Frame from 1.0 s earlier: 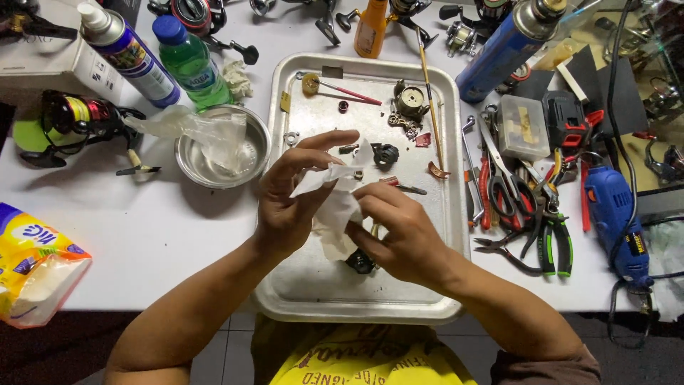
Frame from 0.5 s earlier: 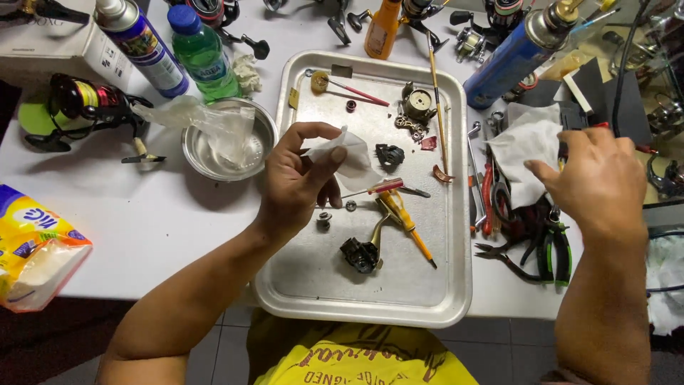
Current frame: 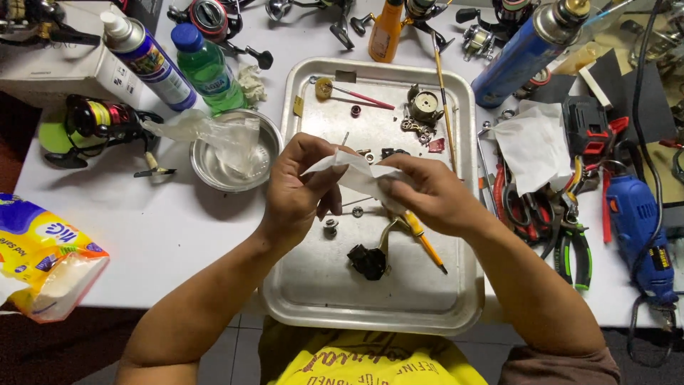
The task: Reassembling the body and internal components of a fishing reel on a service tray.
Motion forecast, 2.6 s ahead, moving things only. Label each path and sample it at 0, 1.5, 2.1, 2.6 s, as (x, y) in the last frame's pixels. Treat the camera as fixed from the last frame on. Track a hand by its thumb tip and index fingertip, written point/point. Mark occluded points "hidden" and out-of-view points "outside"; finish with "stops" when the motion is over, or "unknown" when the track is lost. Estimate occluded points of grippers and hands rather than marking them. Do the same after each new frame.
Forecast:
small white tissue piece: (355, 174) (389, 197) (382, 193) (389, 194)
left hand: (343, 162)/(331, 153) (379, 196)/(371, 212) (378, 192)/(366, 205) (376, 197)/(372, 196)
right hand: (386, 184)/(366, 174) (402, 189)/(389, 209) (396, 181)/(401, 214) (385, 197)/(389, 190)

